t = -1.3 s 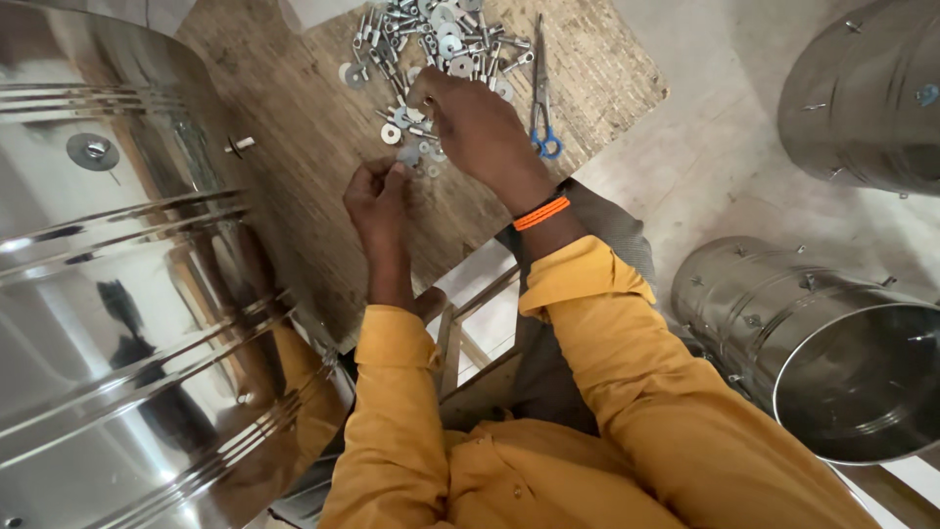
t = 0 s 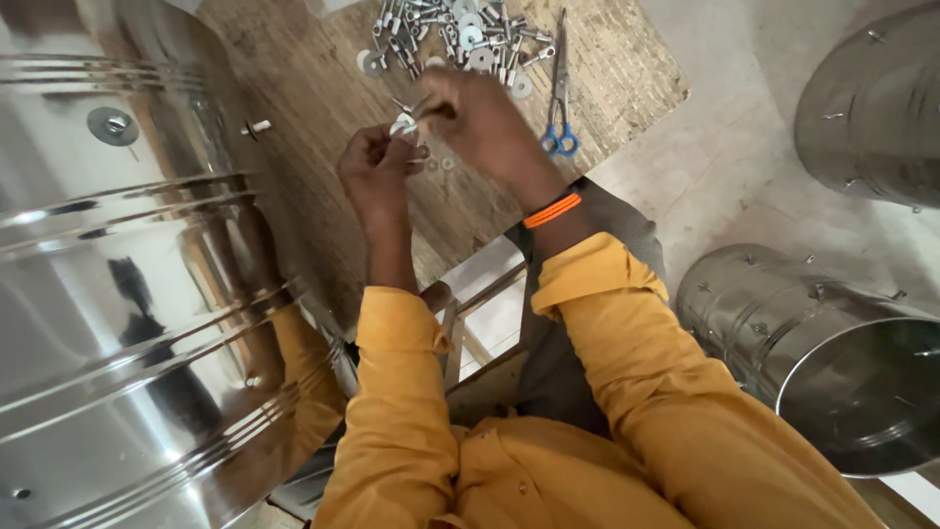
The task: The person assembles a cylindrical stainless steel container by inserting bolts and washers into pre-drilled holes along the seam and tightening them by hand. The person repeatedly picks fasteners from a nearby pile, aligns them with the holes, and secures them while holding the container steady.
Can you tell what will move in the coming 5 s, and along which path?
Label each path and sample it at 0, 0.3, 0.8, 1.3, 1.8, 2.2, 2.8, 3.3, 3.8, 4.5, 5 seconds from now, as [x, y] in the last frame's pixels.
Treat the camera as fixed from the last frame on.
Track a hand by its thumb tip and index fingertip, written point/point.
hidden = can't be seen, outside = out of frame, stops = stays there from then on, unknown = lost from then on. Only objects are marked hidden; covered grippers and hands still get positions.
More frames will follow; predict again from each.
small steel bolt: [405, 109] [396, 148] [398, 156] [417, 116] [518, 5] [517, 6] [512, 18] [404, 165] [285, 328] [203, 379] [222, 381]
flat metal washer: [402, 126] [382, 148] [393, 157] [413, 117] hidden hidden hidden hidden hidden hidden hidden
left hand: [401, 134]/[400, 135] [376, 150]/[384, 143] [384, 160]/[381, 127] [391, 158]/[401, 116] [427, 92]/[441, 60] [442, 93]/[450, 63] [450, 59]/[448, 45] [510, 294]/[504, 291] [311, 432]/[336, 435] [277, 396]/[288, 402] [262, 324]/[256, 311]
right hand: [424, 121]/[413, 102] [409, 156]/[415, 140] [409, 156]/[401, 118] [414, 131]/[399, 95] [525, 18]/[526, 9] [519, 14]/[521, 13] [515, 28]/[518, 19] [487, 37]/[487, 24] [312, 331]/[296, 316] [218, 381]/[179, 366] [238, 386]/[214, 373]

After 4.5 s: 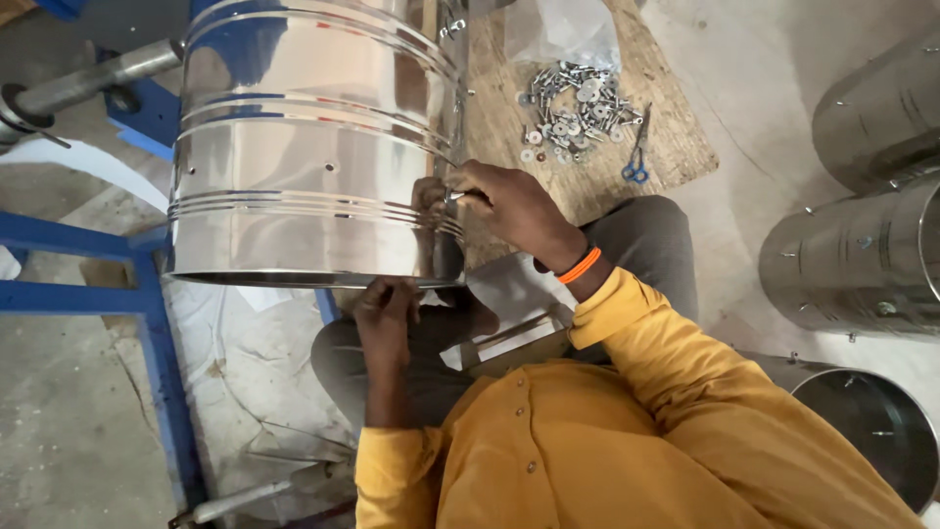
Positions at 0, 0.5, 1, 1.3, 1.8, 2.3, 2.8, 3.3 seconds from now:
small steel bolt: [455, 195] [458, 206] stops
left hand: [408, 282]/[412, 291] [442, 212]/[444, 201] [448, 212]/[449, 215] [446, 213]/[449, 218] [442, 213]/[442, 199] [433, 222]/[440, 199] [441, 218]/[450, 206] [441, 214]/[442, 195]
right hand: [461, 202]/[452, 177] [466, 214]/[458, 198] [475, 216]/[470, 199] [474, 219]/[466, 202] [464, 212]/[476, 199] [488, 216]/[478, 196] [480, 222]/[473, 200] [468, 215]/[468, 204]

